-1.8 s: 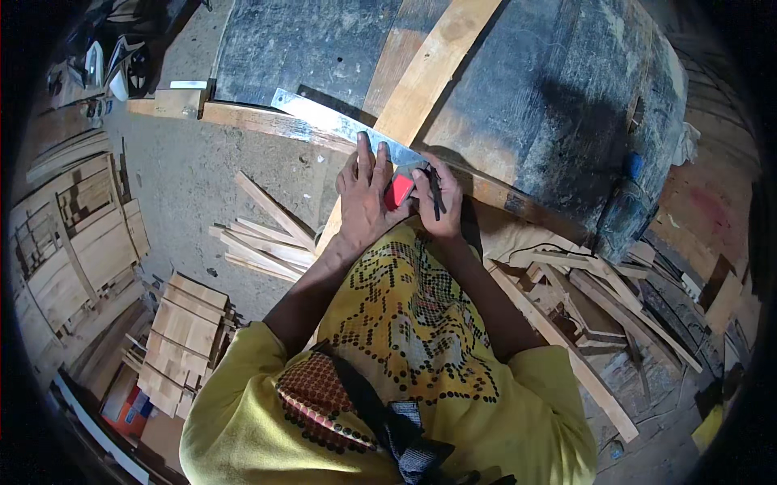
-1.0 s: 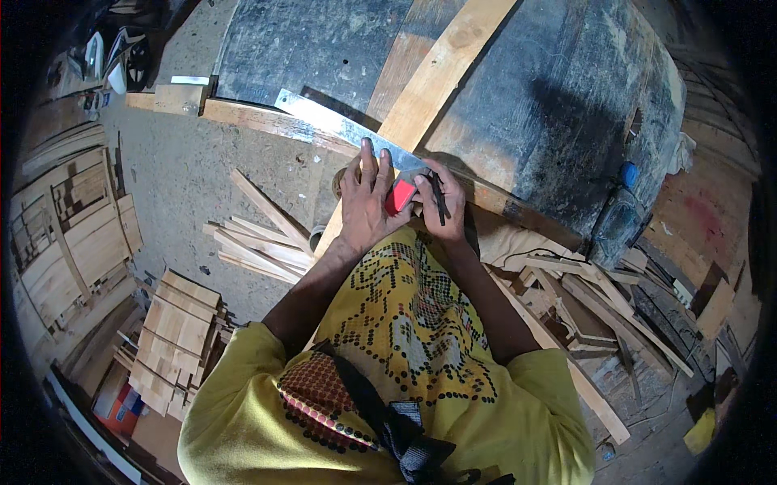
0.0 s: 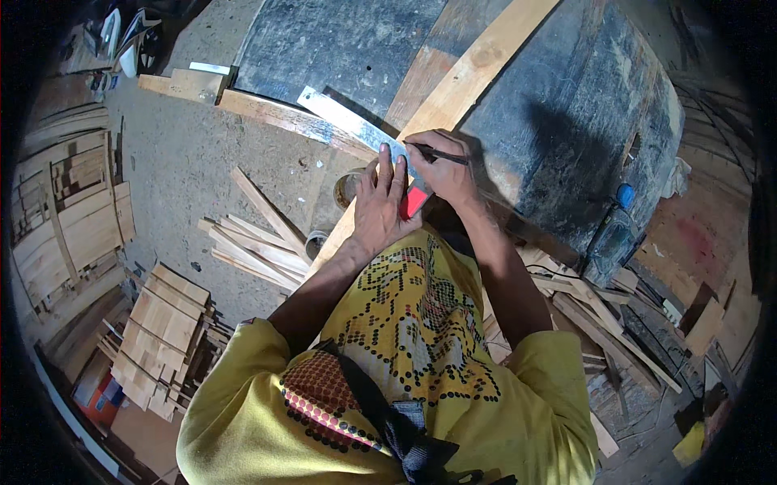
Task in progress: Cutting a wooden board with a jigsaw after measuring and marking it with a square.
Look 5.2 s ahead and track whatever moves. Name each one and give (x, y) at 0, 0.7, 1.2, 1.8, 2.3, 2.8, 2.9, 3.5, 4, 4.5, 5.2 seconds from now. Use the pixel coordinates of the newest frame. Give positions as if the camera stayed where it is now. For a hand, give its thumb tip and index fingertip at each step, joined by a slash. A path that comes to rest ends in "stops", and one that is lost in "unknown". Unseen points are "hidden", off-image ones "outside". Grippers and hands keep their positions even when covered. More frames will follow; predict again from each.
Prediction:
metal try square with red handle: (374, 138) (376, 139) (514, 131) (560, 156) stops
black pencil: (439, 154) (470, 180) (532, 188) (582, 196) stops
long wooden board: (432, 118) (432, 118) (407, 157) (417, 165) (426, 171) (449, 176) (447, 181) (425, 207) stops
teal and black jigsaw: (611, 246) (611, 246) (611, 246) (611, 246) (611, 246) (634, 269) (624, 277) (476, 260) stops
left hand: (415, 211)/(399, 158) (418, 211)/(400, 158) (378, 195)/(345, 170) (362, 243)/(345, 236) (400, 227)/(367, 235) (418, 244)/(394, 230) (421, 247)/(402, 229) (420, 258)/(400, 239) stops
right hand: (413, 146)/(415, 140) (450, 174)/(448, 169) (535, 181)/(538, 167) (571, 182)/(577, 165) (590, 217)/(616, 215) (628, 279)/(640, 266) (616, 299)/(623, 280) (491, 310)/(492, 278) (484, 315)/(490, 286) (488, 314)/(492, 279) (486, 313)/(490, 276)

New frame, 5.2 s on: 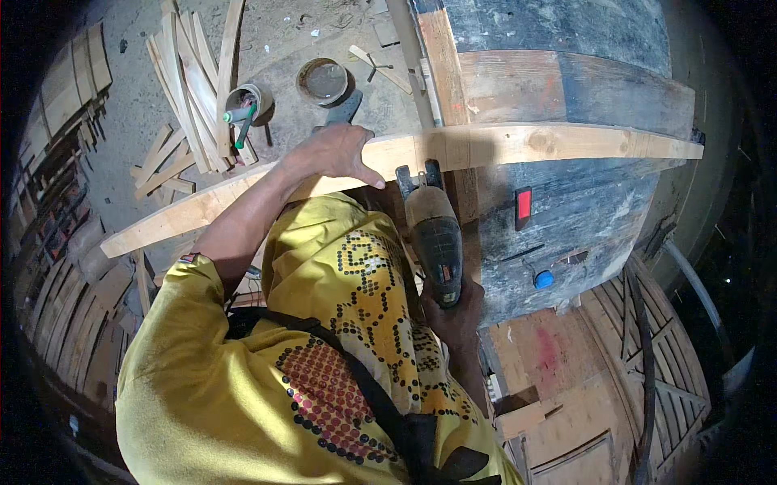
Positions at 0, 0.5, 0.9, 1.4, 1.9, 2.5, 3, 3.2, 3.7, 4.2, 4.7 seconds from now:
teal and black jigsaw: (433, 232) (437, 231) (436, 234) (438, 230) (439, 228) (440, 224) stops
right hand: (418, 291)/(437, 257) (426, 289)/(441, 260) (426, 289)/(444, 258) (432, 282)/(440, 264) (427, 283)/(443, 259) (427, 277)/(448, 256) (427, 277)/(451, 250) (428, 273)/(450, 253) (433, 273)/(451, 255) stops

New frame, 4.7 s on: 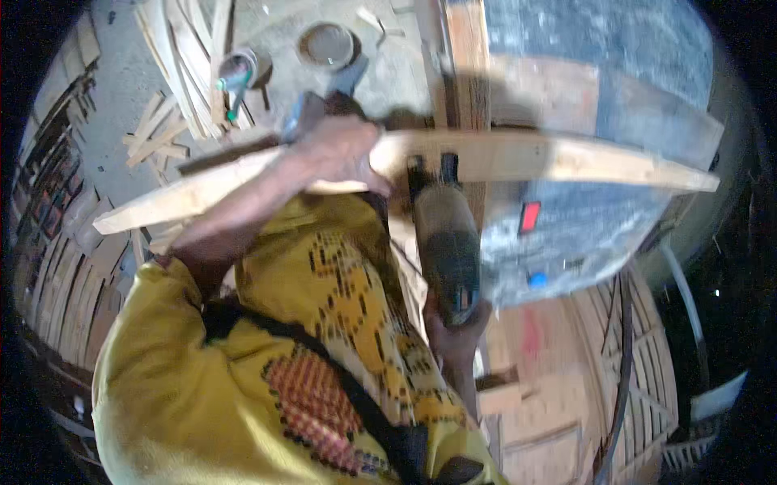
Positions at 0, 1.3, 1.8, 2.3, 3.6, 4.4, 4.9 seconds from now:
long wooden board: (433, 147) (428, 136) (430, 136) (432, 134) (435, 131) (592, 159) (592, 159)
teal and black jigsaw: (447, 242) (451, 231) (453, 228) (454, 226) (459, 214) (467, 198) (446, 223)
shorter wooden board piece: hidden hidden hidden hidden hidden (311, 167) (325, 146)
left hand: (377, 195)/(352, 156) (378, 185)/(357, 149) (380, 184)/(357, 151) (382, 188)/(355, 152) (387, 184)/(353, 149) (395, 171)/(366, 125) (371, 160)/(361, 118)
right hand: (430, 301)/(446, 279) (423, 298)/(465, 276) (427, 292)/(457, 276) (431, 292)/(453, 281) (434, 280)/(459, 260) (449, 248)/(471, 219) (428, 285)/(450, 246)

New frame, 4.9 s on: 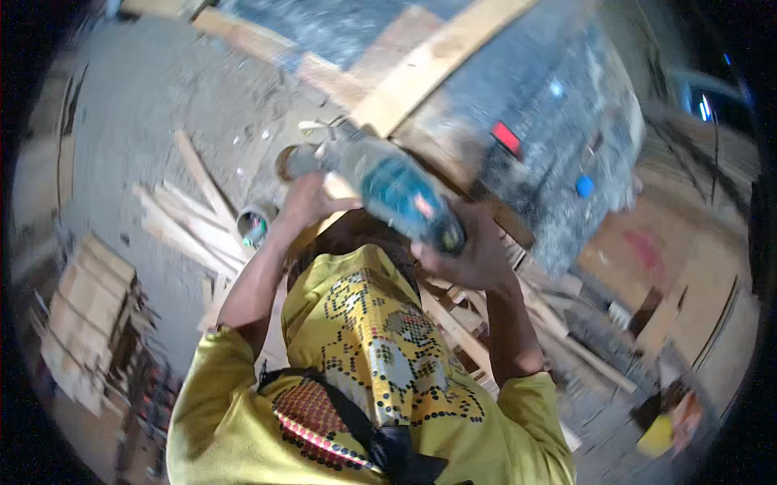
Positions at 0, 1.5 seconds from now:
teal and black jigsaw: (391, 188) (388, 426)
shorter wooden board piece: (318, 221) (511, 391)
left hand: (353, 206)/(330, 186) (522, 401)/(541, 385)
right hand: (418, 242)/(418, 204) (381, 427)/(384, 425)

